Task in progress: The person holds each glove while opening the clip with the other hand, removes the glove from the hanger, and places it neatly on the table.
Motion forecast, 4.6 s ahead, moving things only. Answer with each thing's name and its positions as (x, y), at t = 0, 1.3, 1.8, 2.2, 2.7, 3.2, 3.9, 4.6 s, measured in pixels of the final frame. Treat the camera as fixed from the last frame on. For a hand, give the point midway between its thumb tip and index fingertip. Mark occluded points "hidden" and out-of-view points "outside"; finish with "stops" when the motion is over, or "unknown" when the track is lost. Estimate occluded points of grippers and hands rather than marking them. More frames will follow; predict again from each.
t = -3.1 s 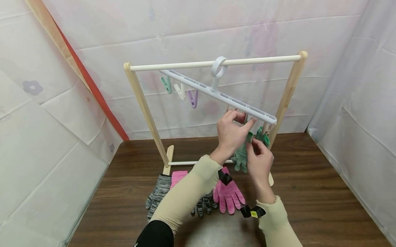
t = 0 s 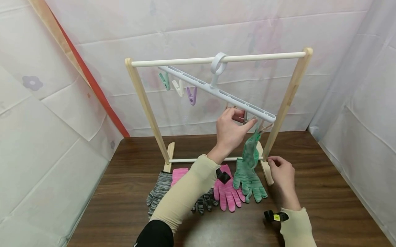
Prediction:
green knit glove: (251, 150) (249, 151) (249, 158) (249, 163) (249, 165) (252, 168) (267, 165) (272, 180)
left hand: (246, 118) (246, 119) (255, 126) (262, 129) (261, 127) (260, 127) (265, 125) (265, 124)
right hand: (265, 159) (254, 145) (252, 148) (249, 150) (249, 150) (253, 152) (272, 153) (272, 164)

